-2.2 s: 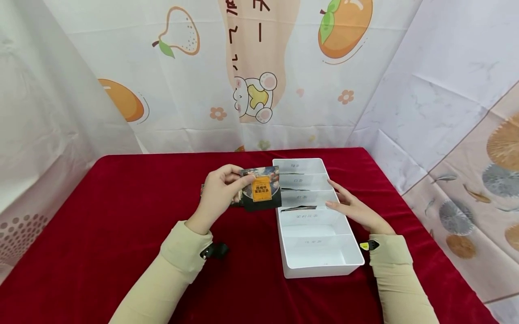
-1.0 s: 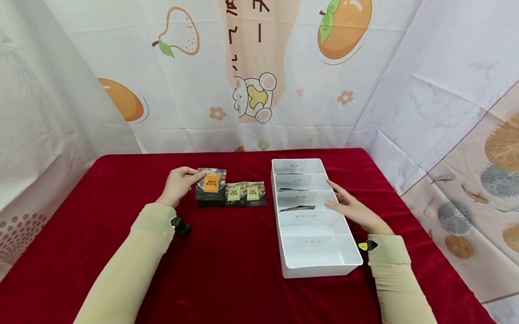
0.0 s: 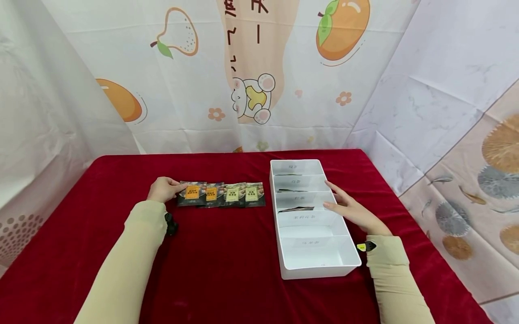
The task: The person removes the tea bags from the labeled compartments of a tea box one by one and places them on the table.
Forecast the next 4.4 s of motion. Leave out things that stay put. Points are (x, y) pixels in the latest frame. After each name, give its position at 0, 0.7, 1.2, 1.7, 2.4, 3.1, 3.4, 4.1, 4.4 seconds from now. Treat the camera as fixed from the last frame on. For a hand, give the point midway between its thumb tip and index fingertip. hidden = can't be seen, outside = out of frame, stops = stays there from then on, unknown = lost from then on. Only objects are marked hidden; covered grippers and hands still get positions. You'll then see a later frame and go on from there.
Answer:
left hand: (179, 188) (178, 187) (193, 178) (228, 179) (282, 221) (299, 239) (296, 228) (285, 209) (285, 211)

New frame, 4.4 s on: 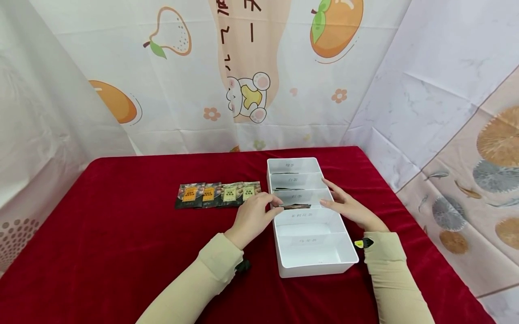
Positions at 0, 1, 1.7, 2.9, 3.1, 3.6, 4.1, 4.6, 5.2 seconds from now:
tea bag with pink label: hidden (296, 203) (294, 205) (254, 202) (246, 202) (253, 217) stops
left hand: (282, 209) (282, 207) (280, 194) (238, 184) (231, 188) (239, 204) (241, 202) stops

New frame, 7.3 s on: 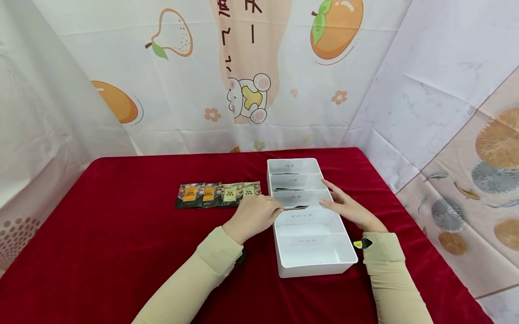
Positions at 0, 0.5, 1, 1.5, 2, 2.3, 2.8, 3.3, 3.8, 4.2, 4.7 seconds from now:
tea bag with pink label: (294, 207) (294, 206) (295, 206) (292, 200) (276, 195) (264, 196) (244, 201) (241, 209) (235, 214) (231, 215) (229, 216)
left hand: (282, 212) (283, 209) (287, 210) (279, 192) (262, 187) (249, 187) (230, 190) (229, 198) (224, 202) (220, 204) (219, 207)

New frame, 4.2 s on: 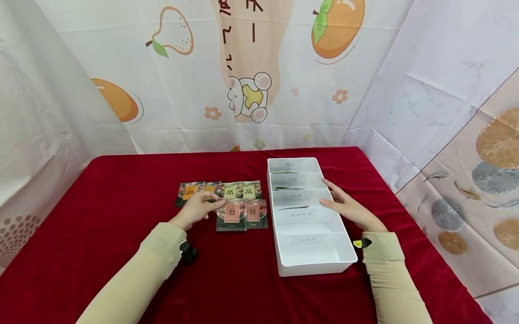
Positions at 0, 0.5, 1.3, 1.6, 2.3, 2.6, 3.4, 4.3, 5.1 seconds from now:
left hand: (220, 203) (219, 206) (214, 208) (215, 204) (250, 204) (263, 202) (285, 208) (284, 209) (277, 189)

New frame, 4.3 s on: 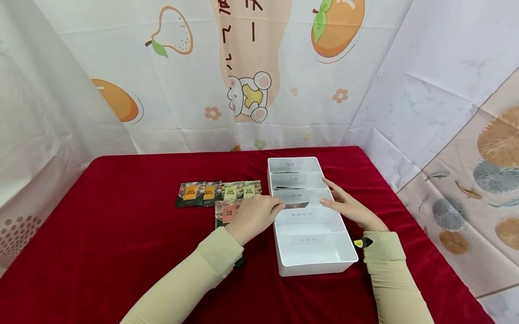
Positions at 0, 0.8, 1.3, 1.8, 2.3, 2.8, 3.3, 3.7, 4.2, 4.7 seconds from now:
tea bag with pink label: (294, 205) (291, 197) (283, 199) (259, 196) (240, 193) (225, 190) (212, 190) (203, 195) (201, 202) (203, 209)
left hand: (284, 209) (277, 188) (267, 185) (244, 178) (222, 175) (208, 172) (195, 174) (189, 179) (188, 188) (192, 195)

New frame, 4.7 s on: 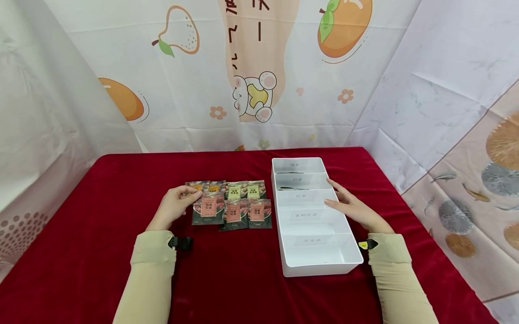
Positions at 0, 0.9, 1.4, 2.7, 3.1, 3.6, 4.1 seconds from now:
left hand: (197, 194) (196, 200) (192, 202) (227, 190) (252, 191) (278, 186) (289, 186)

